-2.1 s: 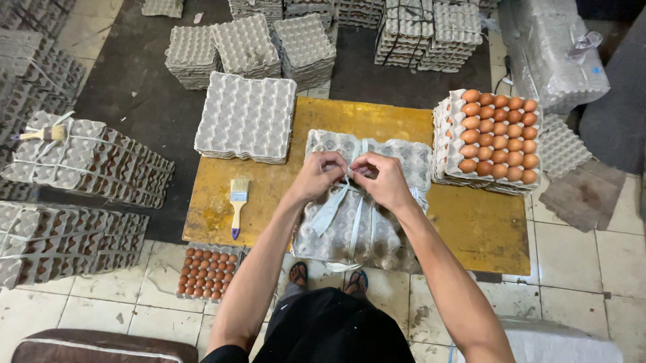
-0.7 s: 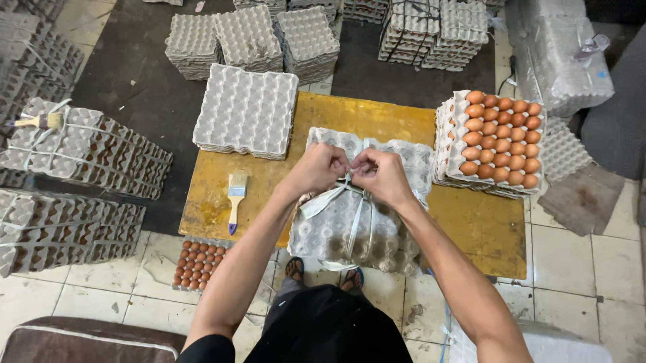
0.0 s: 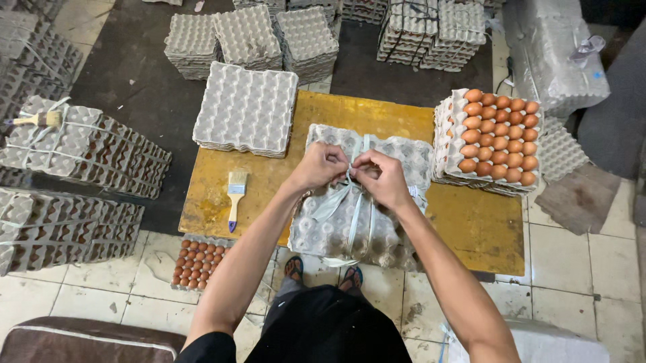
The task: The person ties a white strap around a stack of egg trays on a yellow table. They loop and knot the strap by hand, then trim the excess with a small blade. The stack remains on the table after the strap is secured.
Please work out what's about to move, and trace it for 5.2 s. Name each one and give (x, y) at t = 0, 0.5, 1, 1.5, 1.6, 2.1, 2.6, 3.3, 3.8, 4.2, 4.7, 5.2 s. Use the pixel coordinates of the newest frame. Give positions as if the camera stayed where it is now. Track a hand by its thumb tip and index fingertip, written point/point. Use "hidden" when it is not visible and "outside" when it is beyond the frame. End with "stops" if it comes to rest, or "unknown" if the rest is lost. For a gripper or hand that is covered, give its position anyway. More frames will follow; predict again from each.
white plastic strap: (350, 183) (348, 184) (354, 183) (353, 175) (352, 175) (349, 179) (356, 169) (353, 178) (357, 171) (355, 169) (350, 175) (349, 180)
left hand: (348, 168)/(349, 168) (350, 168)/(345, 169) (353, 167)/(355, 166) (351, 164)/(354, 160) (347, 166)/(351, 163) (344, 165)/(349, 166) (348, 161)/(353, 156) (349, 158)/(346, 161) (355, 159)/(355, 160) (348, 161)/(352, 157) (339, 159)/(340, 155) (346, 163)/(342, 166)
right hand: (352, 169)/(355, 163) (349, 173)/(355, 172) (350, 170)/(356, 165) (356, 163)/(358, 156) (356, 164)/(355, 157) (355, 165)/(355, 166) (365, 160)/(360, 162) (357, 155)/(355, 162) (363, 156)/(362, 161) (362, 160)/(360, 159) (355, 165)/(362, 159) (351, 167)/(353, 162)

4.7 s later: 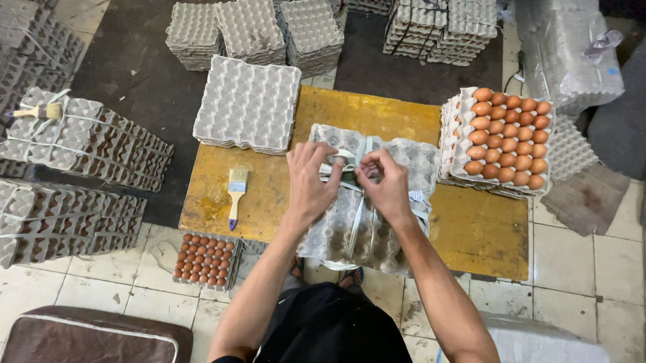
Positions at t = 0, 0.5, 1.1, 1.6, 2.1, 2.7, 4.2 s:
left hand: (341, 163)/(341, 159) (348, 167)/(343, 170) (346, 167)/(346, 167) (349, 164)/(351, 164) (344, 174)/(342, 176) (349, 169)/(353, 167) (350, 163)/(355, 162)
right hand: (357, 169)/(364, 163) (353, 171)/(355, 166) (352, 169)/(354, 166) (349, 171)/(351, 165) (348, 179)/(353, 177) (351, 174)/(354, 169) (357, 167)/(357, 163)

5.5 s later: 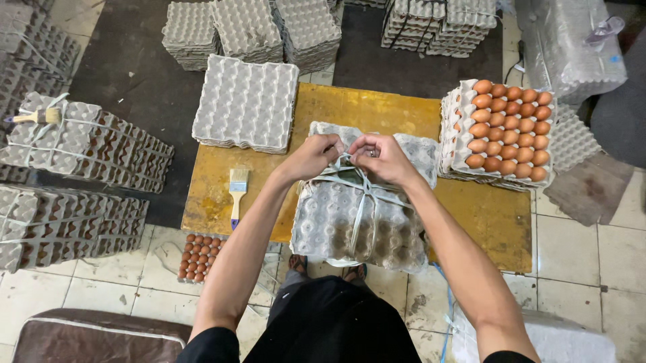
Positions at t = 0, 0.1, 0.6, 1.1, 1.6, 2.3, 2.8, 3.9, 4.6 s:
white plastic strap: (345, 169) (346, 170) (346, 170) (356, 166) (357, 169) (358, 175) stops
left hand: (338, 152)/(339, 159) (339, 152)/(340, 158) (341, 134)/(339, 144) (337, 146)/(338, 139) (349, 160)/(356, 157) (346, 156)/(351, 154) (346, 158)/(351, 156) (348, 164)/(348, 165) (353, 166)/(355, 164)
right hand: (354, 160)/(349, 150) (353, 161)/(349, 151) (349, 161)/(351, 147) (364, 152)/(363, 149) (365, 165)/(365, 162) (384, 188)/(372, 184) (352, 171)/(355, 153) (354, 167)/(350, 162) (360, 166)/(354, 162)

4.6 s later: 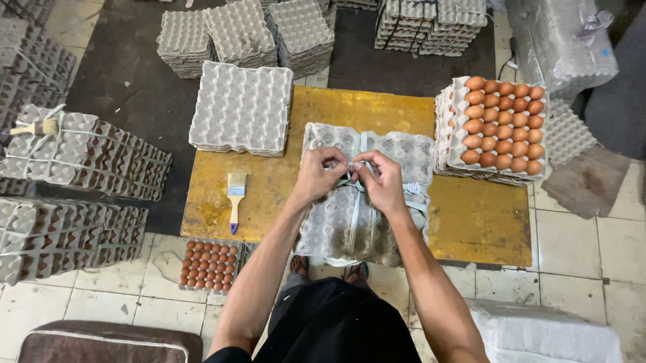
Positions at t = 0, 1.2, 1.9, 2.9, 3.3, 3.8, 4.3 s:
right hand: (356, 164)/(350, 161) (348, 173)/(352, 170) (347, 165)/(348, 165) (358, 153)/(352, 148) (345, 170)/(346, 169) (349, 174)/(347, 173) (348, 170)/(345, 167)

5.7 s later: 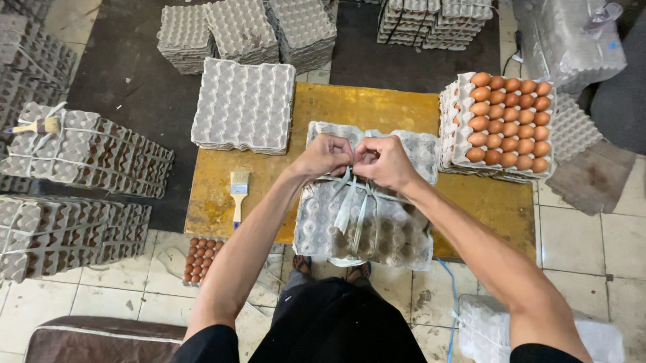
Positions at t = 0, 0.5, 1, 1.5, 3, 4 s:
white plastic strap: (350, 175) (364, 174) (357, 173) stops
right hand: (348, 169)/(356, 164) (364, 160)/(364, 156) (361, 162)/(367, 150) (358, 167)/(362, 160) (360, 160)/(357, 161) (358, 169)/(355, 157)

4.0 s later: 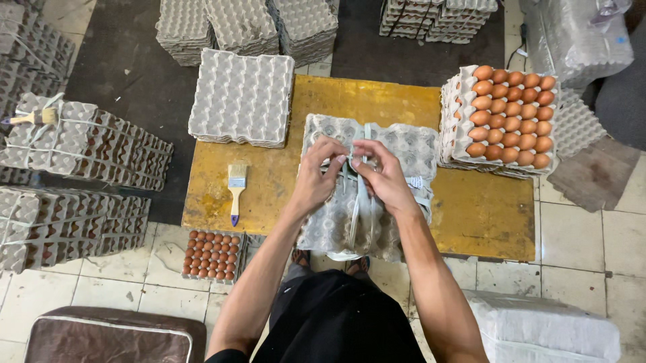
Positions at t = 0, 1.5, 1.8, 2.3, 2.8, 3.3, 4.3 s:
white plastic strap: (350, 169) (349, 164) (347, 164) (349, 165) (352, 168) (352, 172) (356, 158)
left hand: (345, 156)/(350, 156) (342, 153)/(344, 155) (341, 154)/(345, 151) (341, 150)/(349, 143) (347, 158)/(351, 154) (347, 166)/(347, 164) (349, 139)/(349, 137)
right hand: (353, 162)/(350, 150) (358, 150)/(353, 151) (351, 157)/(348, 150) (359, 150)/(352, 154) (360, 152)/(354, 153) (354, 165)/(360, 156) (361, 146)/(354, 147)

